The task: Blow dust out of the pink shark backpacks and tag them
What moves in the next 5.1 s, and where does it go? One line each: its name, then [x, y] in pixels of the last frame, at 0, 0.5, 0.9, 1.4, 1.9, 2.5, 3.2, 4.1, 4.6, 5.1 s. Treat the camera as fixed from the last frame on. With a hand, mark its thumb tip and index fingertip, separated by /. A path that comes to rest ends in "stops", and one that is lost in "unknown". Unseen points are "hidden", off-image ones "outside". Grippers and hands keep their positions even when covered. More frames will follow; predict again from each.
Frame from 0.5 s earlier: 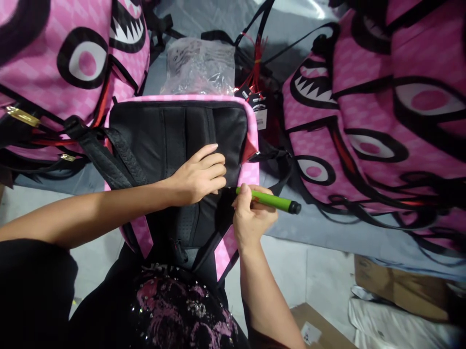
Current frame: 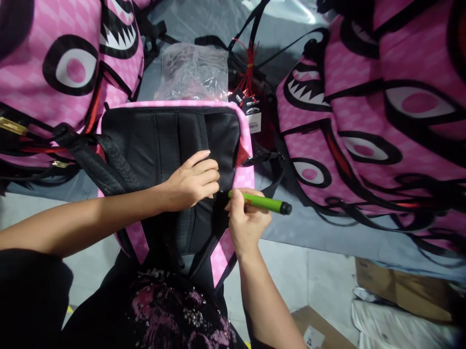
pink shark backpack: [177, 184] [176, 187] [176, 190] [178, 211] [174, 307] [175, 254] [185, 234] [180, 226] stops
green marker pen: [259, 202] [260, 203] [260, 206] [266, 219] [241, 242] [202, 277] [212, 209] [208, 206] [209, 206] [206, 202]
left hand: [216, 192]/[210, 190] [216, 191]/[210, 190] [216, 192]/[210, 188] [212, 189]/[208, 177] [178, 265]/[176, 247] [180, 190]/[208, 141] [188, 176]/[215, 136] [198, 172]/[214, 137] [198, 172]/[216, 136] [194, 172]/[214, 136]
right hand: [235, 190]/[235, 194] [235, 190]/[235, 194] [236, 192]/[236, 194] [244, 209]/[243, 205] unknown

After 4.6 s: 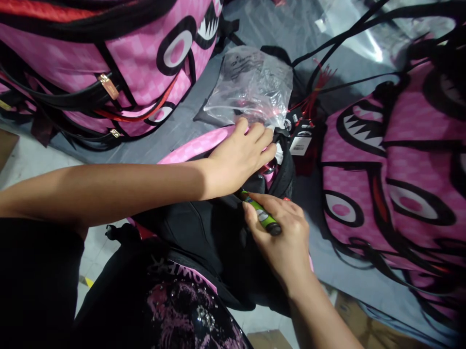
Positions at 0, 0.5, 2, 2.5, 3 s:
pink shark backpack: [215, 223] [218, 221] [221, 234] [220, 229] [218, 225]
green marker pen: [261, 214] [260, 210] [235, 198] [231, 190] [235, 187]
left hand: [252, 178]/[284, 148] [247, 177]/[282, 148] [209, 160]/[249, 122] [208, 158]/[247, 121] [208, 156]/[246, 122]
right hand: [245, 204]/[244, 197] [247, 200]/[245, 197] [221, 185]/[219, 179] [221, 183]/[221, 175] [221, 183]/[220, 175]

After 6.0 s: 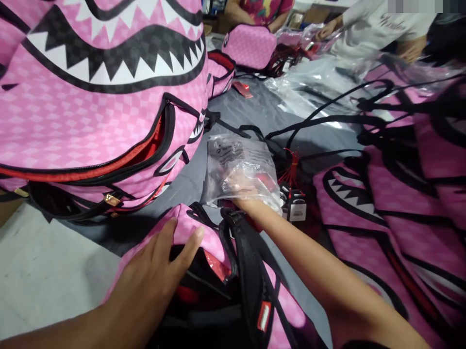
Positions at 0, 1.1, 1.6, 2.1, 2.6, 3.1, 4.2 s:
pink shark backpack: [208, 286] outside outside outside outside outside outside
left hand: [155, 260]/[198, 232] [166, 261]/[197, 233] [171, 261]/[198, 233] [172, 263]/[196, 233] [167, 263]/[196, 225] outside [141, 310]/[139, 262]
right hand: [231, 188]/[221, 181] [250, 201]/[247, 190] [240, 203]/[241, 199] [251, 206]/[248, 202] [264, 225]/[257, 219] outside [198, 320]/[189, 306]

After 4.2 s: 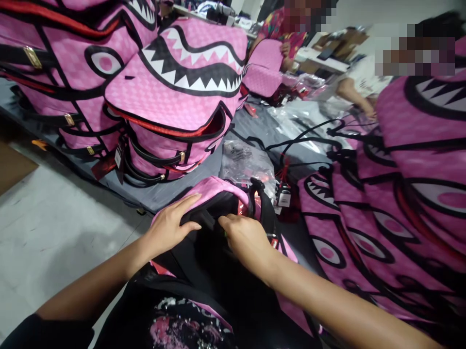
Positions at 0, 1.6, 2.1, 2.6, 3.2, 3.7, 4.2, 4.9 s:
pink shark backpack: [218, 252] outside [251, 77] stops
pink shark backpack: [182, 82] [182, 82] [182, 82] [193, 84] [162, 165] outside [202, 242] [216, 237]
green marker pen: hidden hidden [283, 109] [262, 219] [246, 237] [260, 275] [277, 321] [270, 286]
left hand: [197, 224]/[200, 194] outside [246, 22]/[246, 1] [231, 89]/[218, 92] unknown
right hand: [234, 230]/[224, 229] outside [270, 111]/[266, 109] [249, 215]/[237, 209] [260, 207]/[241, 195] [299, 317]/[252, 229] [271, 314]/[264, 285] [272, 287]/[270, 267]

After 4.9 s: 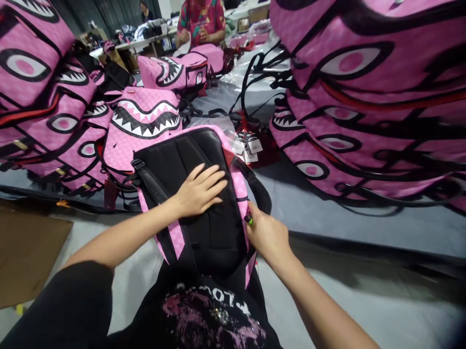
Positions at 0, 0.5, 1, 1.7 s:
pink shark backpack: [195, 204] [200, 200] [193, 188] [193, 182]
green marker pen: [249, 220] [247, 218] [254, 186] [258, 193]
left hand: [218, 203]/[220, 189] [217, 165]/[205, 156] [220, 192]/[224, 186] [223, 187]/[225, 191]
right hand: [248, 219]/[246, 206] [240, 216]/[249, 217] [252, 181]/[247, 181] [236, 186]/[243, 191]

